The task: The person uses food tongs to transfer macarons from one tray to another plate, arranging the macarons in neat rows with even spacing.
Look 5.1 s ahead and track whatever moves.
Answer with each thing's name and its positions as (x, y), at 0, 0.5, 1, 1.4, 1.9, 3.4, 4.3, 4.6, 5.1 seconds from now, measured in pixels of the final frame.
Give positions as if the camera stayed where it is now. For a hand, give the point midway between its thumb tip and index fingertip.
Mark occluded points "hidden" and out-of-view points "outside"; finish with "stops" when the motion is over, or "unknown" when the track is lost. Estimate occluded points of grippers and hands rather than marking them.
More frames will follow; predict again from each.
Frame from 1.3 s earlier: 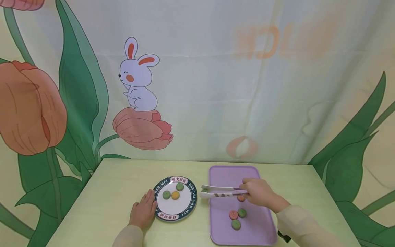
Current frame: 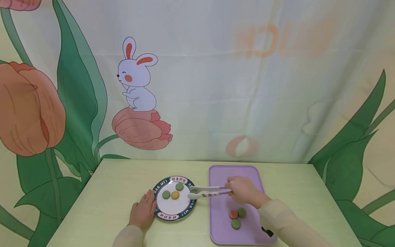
white food tongs: (211, 192) (207, 192) (205, 192) (204, 191) (202, 192) (206, 190) (212, 192) (216, 192) (221, 192)
green macaron: (193, 192) (191, 192) (188, 192) (187, 192) (186, 193) stops
right hand: (222, 185) (219, 185) (217, 185) (216, 185) (214, 185) (217, 183) (223, 185) (227, 185) (231, 186)

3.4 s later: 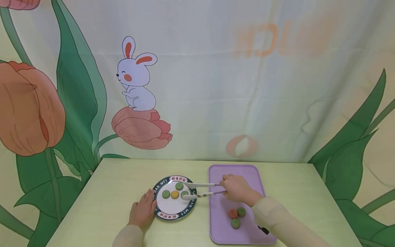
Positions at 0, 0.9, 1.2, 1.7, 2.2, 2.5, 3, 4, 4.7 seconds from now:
white food tongs: (206, 190) (212, 192) (216, 192) (221, 192) (227, 191) (230, 192) (236, 193) (244, 194) (249, 194)
right hand: (217, 183) (223, 184) (227, 184) (231, 186) (235, 187) (238, 186) (243, 188) (250, 189) (255, 190)

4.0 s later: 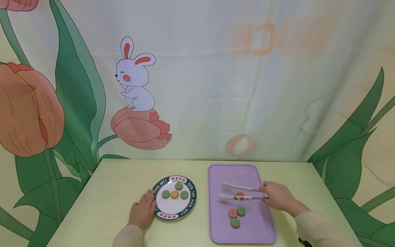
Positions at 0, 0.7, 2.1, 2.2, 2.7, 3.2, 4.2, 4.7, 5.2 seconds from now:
white food tongs: (244, 193) (248, 194) (257, 196) (257, 196) (259, 196) (259, 197) (261, 197) (261, 194) (257, 192)
right hand: (250, 189) (254, 189) (262, 192) (263, 193) (264, 194) (264, 195) (266, 194) (266, 192) (262, 189)

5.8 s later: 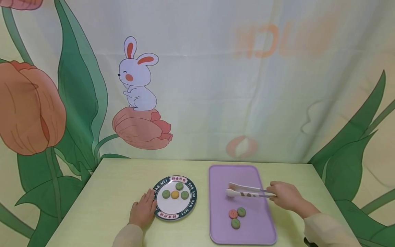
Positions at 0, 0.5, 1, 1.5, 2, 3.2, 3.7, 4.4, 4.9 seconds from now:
white food tongs: (251, 191) (247, 192) (243, 192) (236, 192) (232, 192) (215, 196) (209, 197) (205, 200) (203, 200)
pink macaron: (232, 188) (228, 189) (224, 189) (217, 190) (212, 191) (197, 197) (190, 198) (187, 201) (185, 201)
right hand: (258, 189) (253, 188) (250, 188) (245, 188) (240, 187) (226, 189) (221, 189) (217, 191) (216, 191)

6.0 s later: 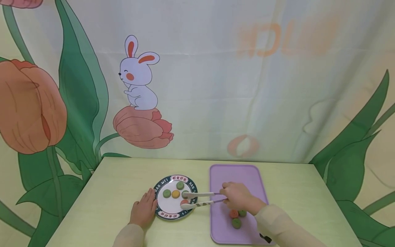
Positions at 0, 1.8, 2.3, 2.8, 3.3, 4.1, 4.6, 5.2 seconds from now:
white food tongs: (205, 200) (226, 199) (231, 201) (237, 203) (242, 205) (249, 209) (253, 210) (257, 209)
right hand: (217, 190) (235, 192) (240, 193) (246, 196) (250, 198) (257, 203) (260, 203) (264, 202)

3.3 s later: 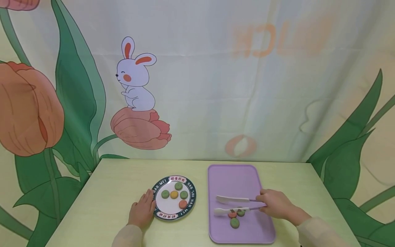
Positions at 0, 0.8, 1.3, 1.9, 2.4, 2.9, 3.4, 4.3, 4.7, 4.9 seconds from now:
white food tongs: (240, 204) (247, 208) (251, 209) (255, 208) (255, 208) (254, 207) (252, 205) (243, 199) (238, 198) (235, 197)
pink macaron: (232, 214) (232, 214) (232, 214) (232, 214) (233, 209) (232, 207) (231, 203) (222, 199) (216, 197) (213, 196)
right hand: (248, 197) (255, 202) (258, 202) (262, 201) (262, 201) (261, 201) (261, 199) (252, 193) (247, 191) (244, 190)

